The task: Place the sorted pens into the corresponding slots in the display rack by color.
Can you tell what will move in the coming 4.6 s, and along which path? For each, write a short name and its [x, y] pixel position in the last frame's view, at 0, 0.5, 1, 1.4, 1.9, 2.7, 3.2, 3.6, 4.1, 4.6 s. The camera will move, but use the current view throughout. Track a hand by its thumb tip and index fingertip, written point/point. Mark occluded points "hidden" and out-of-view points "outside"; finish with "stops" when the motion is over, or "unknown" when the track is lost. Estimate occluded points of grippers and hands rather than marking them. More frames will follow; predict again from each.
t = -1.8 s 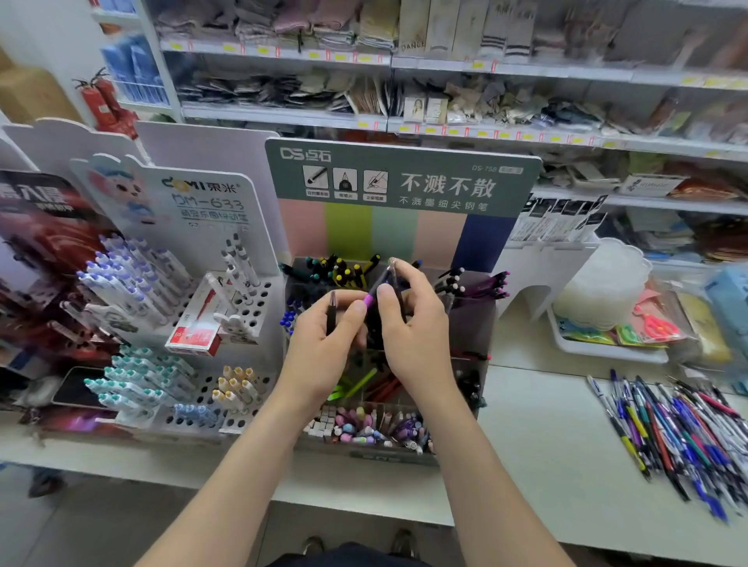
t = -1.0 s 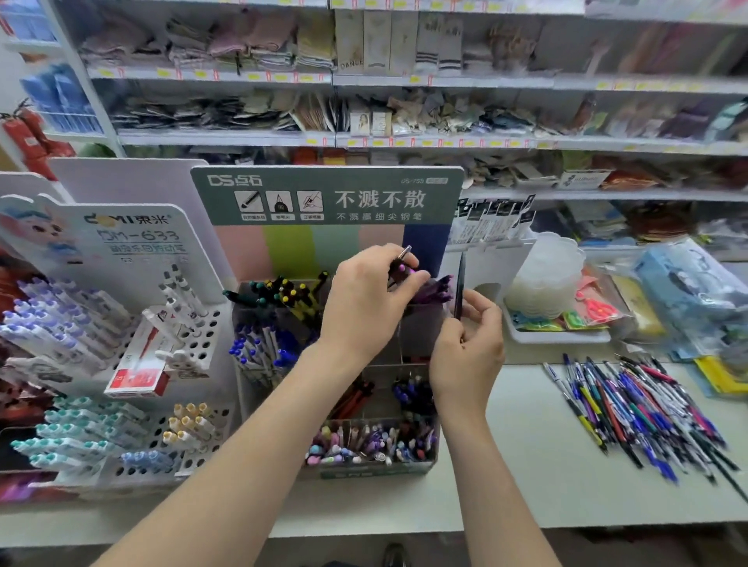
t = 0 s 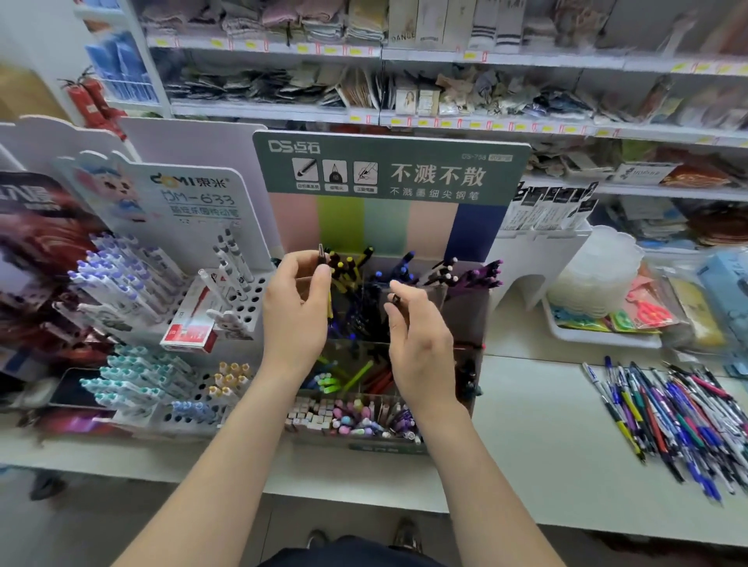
yellow pen with black grip: [326, 290] [346, 286] [402, 231] [356, 259] hidden hidden hidden hidden hidden hidden
left hand: [322, 265]/[327, 259] [333, 265]/[320, 240] [335, 293]/[327, 256] [336, 282]/[325, 252] [328, 259]/[324, 245] [321, 275]/[310, 248] [320, 283]/[316, 255] [326, 294]/[331, 248] [380, 343]/[363, 308] [365, 340]/[348, 301]
right hand: [392, 308]/[397, 286] [357, 308]/[361, 273] [389, 257]/[402, 227] [362, 259]/[364, 251] [353, 241]/[354, 233] [349, 243]/[330, 234] [360, 237]/[352, 242] [393, 261]/[361, 235] [402, 314]/[410, 318] [384, 338]/[381, 306]

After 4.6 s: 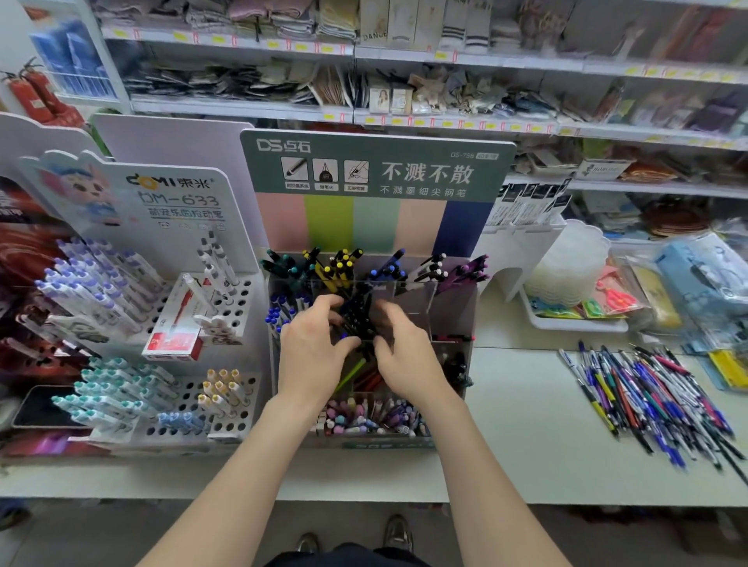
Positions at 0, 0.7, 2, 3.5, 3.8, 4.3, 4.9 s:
bunch of assorted pens: hidden hidden hidden [583, 373] [573, 375] [565, 383] [575, 384]
blue ballpoint pen: hidden hidden hidden [593, 348] [593, 348] [575, 336] [562, 387]
long black capped pen: hidden hidden hidden [625, 445] [627, 451] [632, 461] [576, 461]
left hand: [360, 340]/[342, 301] [357, 349]/[352, 335] [363, 365]/[359, 362] [574, 444]/[570, 437] [568, 420]/[565, 412] [548, 357]/[547, 354] [538, 414]/[530, 403]
right hand: [378, 336]/[374, 305] [399, 326]/[391, 314] [383, 333]/[375, 308] [582, 408]/[599, 374] [570, 405]/[593, 376] [578, 413]/[575, 405] [586, 412]/[595, 393]

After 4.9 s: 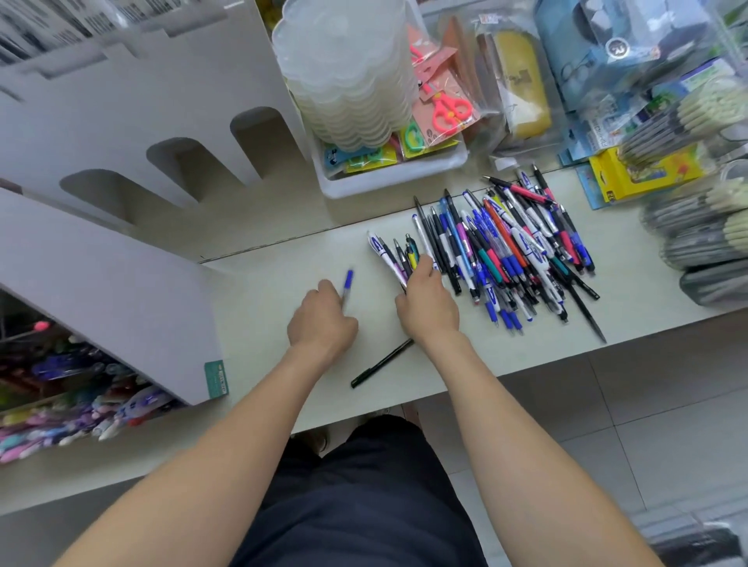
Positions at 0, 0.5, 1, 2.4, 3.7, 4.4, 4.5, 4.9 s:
bunch of assorted pens: [397, 260] [439, 301] [408, 304] [392, 246] [198, 332] outside outside outside
blue ballpoint pen: [346, 288] [391, 313] [392, 294] hidden hidden hidden hidden hidden
long black capped pen: [382, 364] hidden hidden hidden [434, 293] stops
left hand: [339, 319]/[334, 305] [382, 332]/[372, 322] [375, 320]/[384, 307] [347, 320]/[368, 313] [238, 388]/[256, 335] outside outside outside
right hand: [409, 294]/[424, 264] [435, 334]/[461, 302] [399, 327]/[430, 297] [406, 274]/[416, 254] [135, 331]/[145, 310] outside outside outside

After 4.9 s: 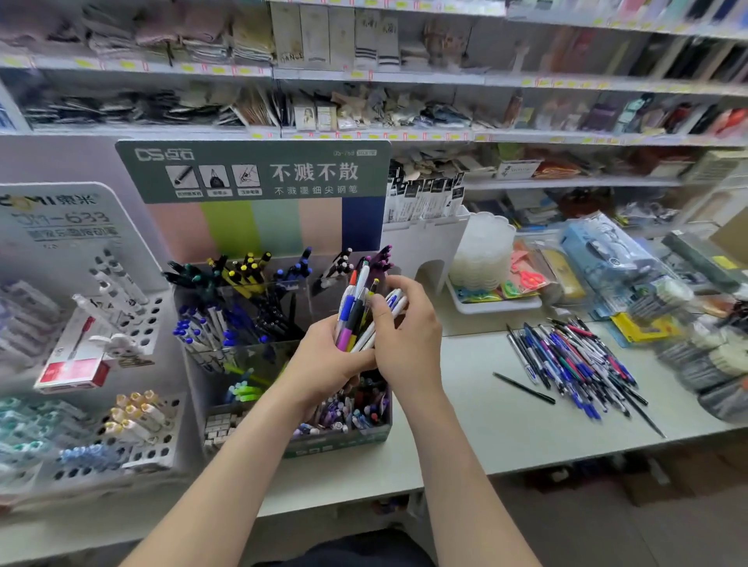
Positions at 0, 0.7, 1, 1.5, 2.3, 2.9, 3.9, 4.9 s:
bunch of assorted pens: [360, 310] [276, 325] [164, 344] [155, 341] [149, 336] [144, 344] [157, 335] [176, 333]
pair of white pens with blue clips: [383, 318] [353, 287] [241, 321] [201, 330] [186, 323] [185, 318] hidden hidden
left hand: [386, 350]/[373, 340] [309, 342]/[297, 342] [207, 349]/[196, 350] [197, 363]/[182, 354] [185, 354]/[172, 355] [185, 363]/[169, 363] [197, 351]/[180, 335] [217, 360]/[205, 343]
right hand: [376, 293]/[386, 277] [362, 254]/[358, 240] [256, 336]/[247, 314] [235, 324]/[225, 321] [206, 323]/[193, 317] [201, 312]/[193, 303] [207, 333]/[179, 284] [181, 313]/[189, 290]

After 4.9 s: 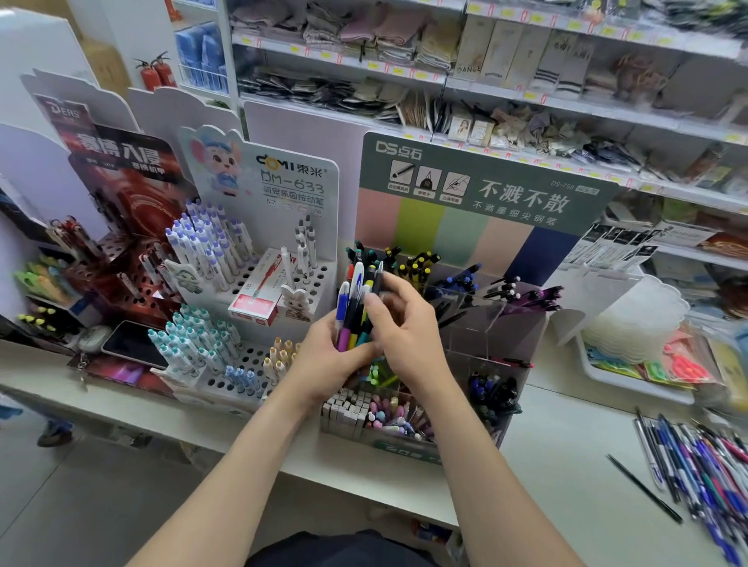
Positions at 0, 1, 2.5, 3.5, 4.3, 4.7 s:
bunch of assorted pens: [356, 307] [330, 287] [333, 285] [373, 289] [340, 291] [339, 295]
dark green pen: [376, 284] [398, 229] [362, 237] hidden hidden hidden
teal pen with black grip: [366, 331] [414, 237] [370, 233] [459, 252] [376, 247] [366, 241]
pair of yellow pens with black grips: hidden hidden hidden [399, 280] [359, 302] [356, 302]
left hand: [382, 344]/[375, 324] [357, 291]/[346, 298] [354, 292]/[348, 293] [394, 298]/[391, 300] [359, 289]/[370, 306] [355, 289]/[367, 308]
right hand: [369, 292]/[375, 273] [416, 246]/[419, 264] [376, 238]/[370, 235] [487, 255]/[488, 242] [381, 247]/[386, 240] [364, 246]/[366, 242]

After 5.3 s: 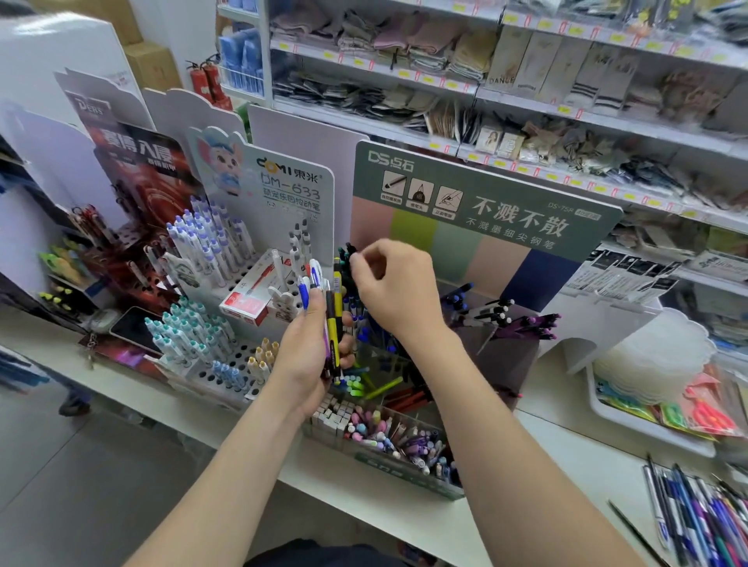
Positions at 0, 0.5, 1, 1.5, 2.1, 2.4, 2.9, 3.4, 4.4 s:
bunch of assorted pens: [323, 310] [359, 315] [359, 300] [353, 282] [373, 254] [353, 259] [388, 287] [434, 341] [417, 368]
pair of yellow pens with black grips: [337, 310] [433, 317] [398, 314] [438, 317] [436, 261] [402, 273] hidden hidden hidden
white pen with blue clip: hidden hidden hidden hidden [382, 241] [359, 260] [400, 285] [451, 339] [462, 360]
left hand: [318, 287]/[350, 304] [376, 319]/[387, 334] [385, 298]/[392, 308] [369, 285]/[371, 285] [389, 258]/[392, 265] [369, 267]/[374, 267] [404, 286]/[409, 308] [451, 361]/[450, 356] [414, 370]/[428, 371]
right hand: [354, 256]/[360, 262] [452, 306]/[469, 307] [409, 336]/[400, 325] [458, 325]/[454, 311] [449, 256]/[443, 243] [407, 269]/[403, 258] [418, 274]/[403, 283] [477, 319]/[470, 320] [477, 378]/[481, 371]

